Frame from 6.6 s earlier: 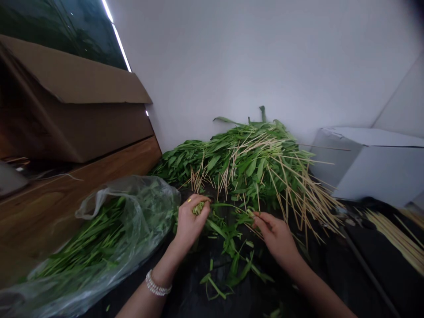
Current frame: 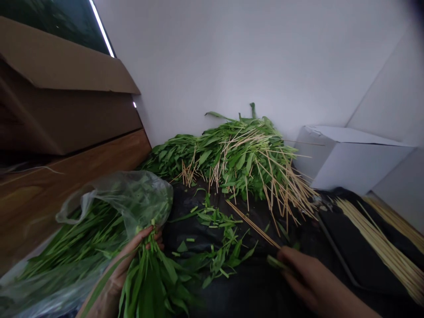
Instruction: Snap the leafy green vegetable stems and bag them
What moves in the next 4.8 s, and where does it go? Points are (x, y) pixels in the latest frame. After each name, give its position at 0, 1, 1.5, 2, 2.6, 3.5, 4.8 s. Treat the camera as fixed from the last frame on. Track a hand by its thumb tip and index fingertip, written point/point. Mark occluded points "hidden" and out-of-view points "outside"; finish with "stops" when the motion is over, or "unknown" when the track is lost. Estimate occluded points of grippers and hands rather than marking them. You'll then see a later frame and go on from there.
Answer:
bunch of trimmed leafy greens: (151, 276) (149, 271) (149, 268) (149, 266) (152, 277) stops
handful of loose leaf scraps: (222, 238) (208, 230) (206, 220) (220, 188) (251, 241) (227, 240) (206, 222)
left hand: (158, 229)/(155, 237) (128, 265)/(142, 236) (125, 269)/(139, 237) (147, 239)/(149, 241) (158, 228)/(153, 237) (158, 228)/(153, 238) (155, 229)/(152, 237)
right hand: (285, 270)/(275, 266) (217, 228)/(225, 228) (201, 217)/(207, 201) (218, 181)/(223, 189) (241, 235)/(243, 238) (226, 237)/(226, 232) (201, 210)/(201, 210)

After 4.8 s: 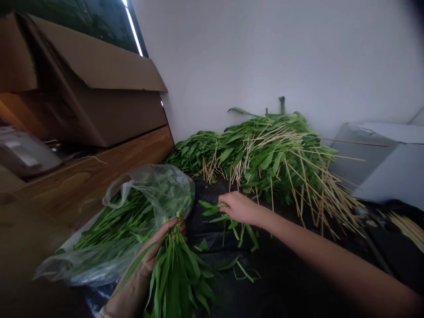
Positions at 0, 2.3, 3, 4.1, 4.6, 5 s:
bunch of trimmed leafy greens: (178, 267) (171, 287) (169, 293) hidden hidden (163, 274)
handful of loose leaf scraps: (229, 219) (258, 227) (252, 284) outside hidden hidden
left hand: (181, 221)/(178, 227) (177, 231)/(173, 230) (177, 233)/(173, 234) unknown
right hand: (223, 207)/(223, 207) (260, 221)/(260, 223) (247, 273)/(251, 272) outside outside (313, 274)/(294, 277)

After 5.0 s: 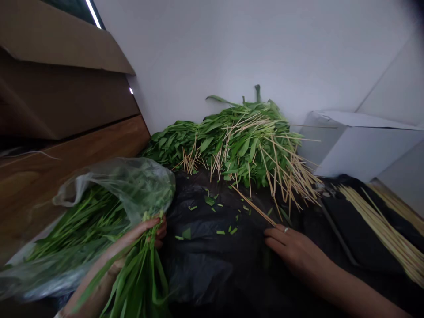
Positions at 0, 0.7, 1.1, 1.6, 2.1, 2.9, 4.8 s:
handful of small stem bits: (220, 216) (224, 233) (228, 225) (215, 233) (205, 205) (202, 198) (238, 194)
right hand: (281, 243)/(267, 249) (238, 231)/(232, 236) (239, 225)/(234, 226) (229, 229)/(224, 233) (206, 209)/(208, 202) (204, 200)/(201, 200) (240, 197)/(238, 200)

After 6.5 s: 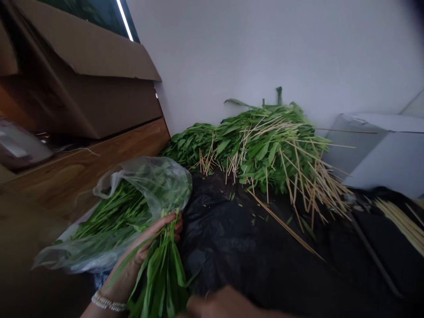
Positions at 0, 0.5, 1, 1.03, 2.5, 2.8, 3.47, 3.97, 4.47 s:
bunch of trimmed leafy greens: (161, 268) (164, 262) (139, 269) (135, 269) (229, 228) stops
right hand: outside (247, 273)/(237, 238) (274, 267)/(264, 235) (274, 267)/(264, 236) (274, 264)/(263, 236) (276, 263)/(264, 235) (275, 261)/(263, 235) (281, 264)/(269, 235) (276, 243)/(263, 223)

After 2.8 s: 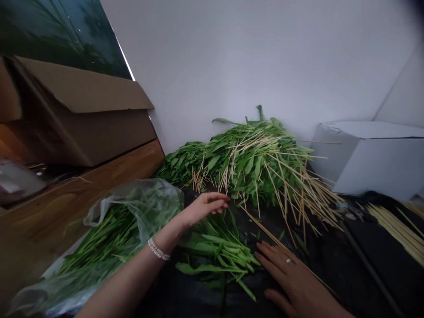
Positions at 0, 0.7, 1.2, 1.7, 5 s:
bunch of untrimmed leafy greens: hidden hidden hidden (114, 238) (93, 150)
left hand: (224, 200)/(229, 198) (213, 207)/(215, 207) (186, 253)/(190, 251) (121, 233)/(128, 232) (96, 202)/(94, 212)
right hand: (270, 288)/(255, 257) (270, 286)/(254, 257) (274, 290)/(259, 257) (265, 266)/(251, 243) (216, 274)/(220, 230)

